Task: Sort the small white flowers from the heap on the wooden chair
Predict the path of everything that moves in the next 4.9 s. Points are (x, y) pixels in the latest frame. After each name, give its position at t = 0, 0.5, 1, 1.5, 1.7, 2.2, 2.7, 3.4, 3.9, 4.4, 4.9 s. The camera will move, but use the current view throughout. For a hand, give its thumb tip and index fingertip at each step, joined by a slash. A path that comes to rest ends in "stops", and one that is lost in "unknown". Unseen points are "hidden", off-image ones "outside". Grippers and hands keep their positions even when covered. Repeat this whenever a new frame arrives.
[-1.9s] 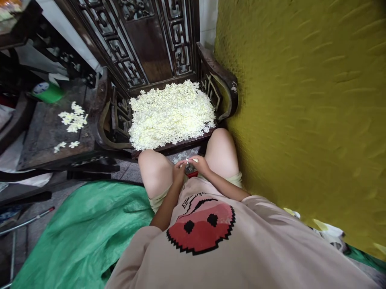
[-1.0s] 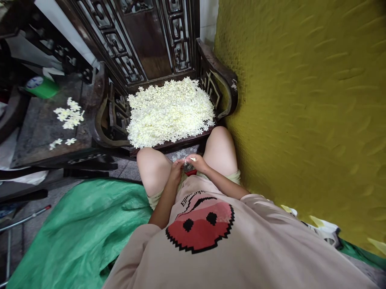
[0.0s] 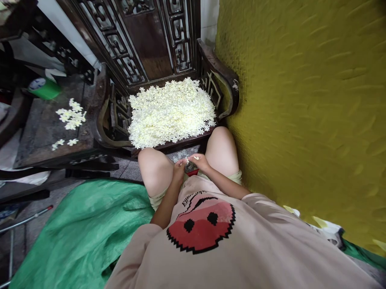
small white flower: (186, 161) (185, 158) (186, 158) (187, 158) (187, 158) (185, 147) hidden hidden hidden hidden hidden
small white flower: (196, 158) (197, 157) (196, 157) (195, 158) (195, 158) (195, 147) (192, 136) (190, 162) (193, 154) stops
right hand: (188, 158)/(188, 160) (189, 156)/(189, 157) (188, 157)/(188, 159) (189, 157)/(188, 158) (189, 156)/(188, 159) (187, 151)/(187, 152) (183, 135)/(184, 137) (183, 164)/(183, 164) (186, 155)/(186, 156) (183, 159)/(185, 159) (185, 158)/(186, 160)

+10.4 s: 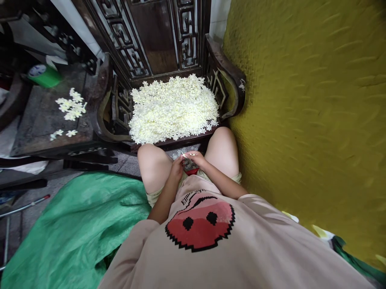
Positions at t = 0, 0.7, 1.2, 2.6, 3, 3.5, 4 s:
small white flower: (192, 155) (193, 155) (193, 154) (198, 152) (200, 152) (191, 148) (186, 156)
small white flower: (184, 156) (184, 156) (184, 156) (189, 154) (191, 154) (189, 157) (151, 127)
left hand: (183, 154)/(183, 157) (184, 154)/(183, 157) (184, 155)/(183, 158) (189, 156)/(187, 161) (191, 157)/(189, 160) (189, 159)/(189, 161) (154, 127)/(154, 129)
right hand: (185, 155)/(184, 155) (185, 154)/(185, 155) (185, 155)/(185, 155) (193, 150)/(190, 151) (195, 149)/(192, 149) (194, 146)/(193, 147) (187, 152)/(189, 156)

